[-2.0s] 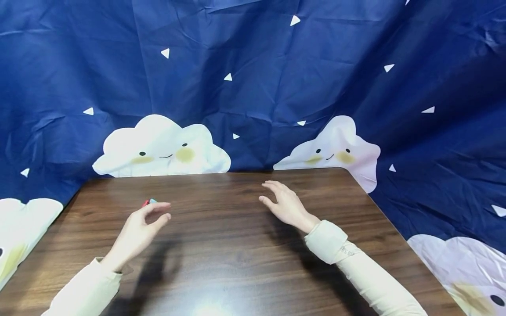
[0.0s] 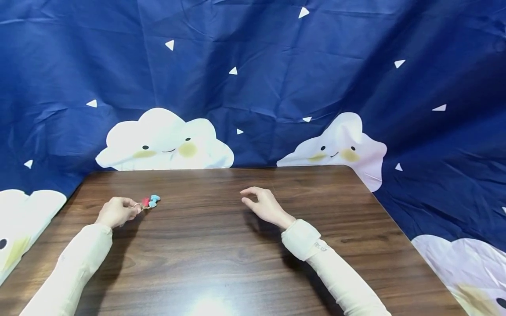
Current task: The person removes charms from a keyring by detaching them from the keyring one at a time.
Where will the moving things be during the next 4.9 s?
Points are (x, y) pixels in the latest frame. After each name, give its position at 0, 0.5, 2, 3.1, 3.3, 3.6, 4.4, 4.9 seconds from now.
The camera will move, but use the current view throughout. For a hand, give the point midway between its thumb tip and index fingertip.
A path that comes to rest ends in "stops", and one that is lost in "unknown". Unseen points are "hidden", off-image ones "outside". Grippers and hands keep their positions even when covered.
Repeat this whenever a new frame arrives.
gold keyring with blue charm: (147, 205) (159, 203) (221, 202) (237, 199) (238, 201) (239, 204) (235, 206) (235, 207)
red charm: (146, 202) (154, 207) (237, 202) (251, 199) (247, 201) hidden hidden hidden
left hand: (145, 210) (161, 189) (222, 196) (236, 191) (236, 191) (237, 192) (240, 193) (240, 195)
right hand: (247, 196) (237, 202) (230, 205) (245, 200) (244, 203) (244, 203) (247, 202) (248, 201)

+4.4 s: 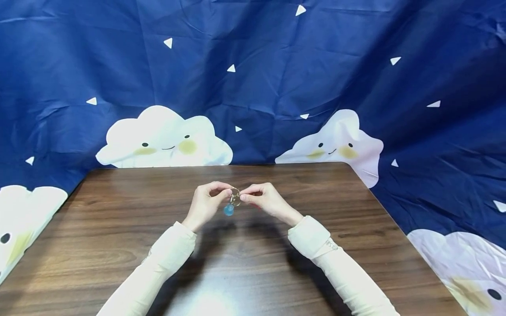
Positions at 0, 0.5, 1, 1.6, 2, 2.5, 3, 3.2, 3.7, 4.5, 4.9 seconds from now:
gold keyring with blue charm: (233, 201) (233, 202) (235, 203) (239, 210) (237, 205) (238, 209) stops
left hand: (238, 189) (238, 191) (238, 191) (242, 194) (240, 190) (244, 192) stops

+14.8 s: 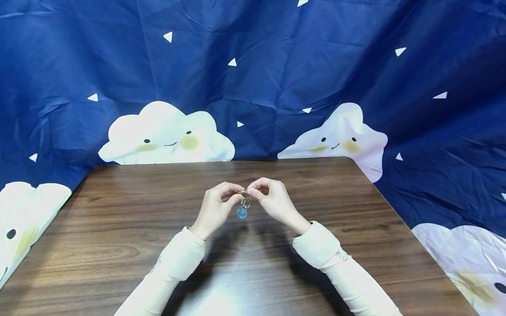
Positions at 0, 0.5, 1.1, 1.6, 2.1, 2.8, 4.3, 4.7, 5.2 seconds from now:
gold keyring with blue charm: (243, 205) (240, 205) (239, 203) (234, 201) (220, 197) (222, 202) (222, 204) (224, 203) (226, 198)
red charm: hidden hidden (252, 194) (250, 191) (259, 189) (258, 177) (262, 179) stops
left hand: (249, 192) (246, 192) (241, 190) (235, 187) (220, 183) (228, 188) (227, 190) (228, 190) (230, 184)
right hand: (254, 191) (250, 196) (251, 197) (252, 192) (260, 192) (263, 179) (269, 181) (274, 173) (270, 168)

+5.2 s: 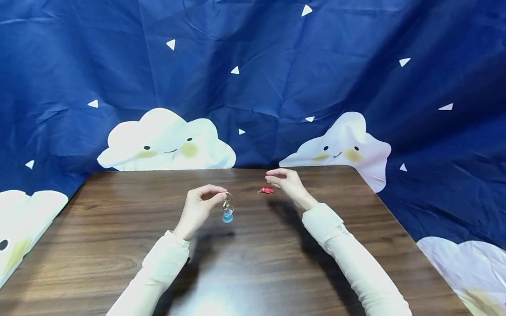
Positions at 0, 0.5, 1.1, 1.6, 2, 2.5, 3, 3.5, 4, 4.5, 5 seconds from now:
gold keyring with blue charm: (228, 208) (231, 211) (235, 214) (242, 211) (243, 212) (244, 213) (243, 212) (243, 213) (248, 218) stops
right hand: (272, 177) (252, 206) (241, 211) (246, 208) (245, 209) (249, 209) (249, 207) (250, 210) (249, 207) stops

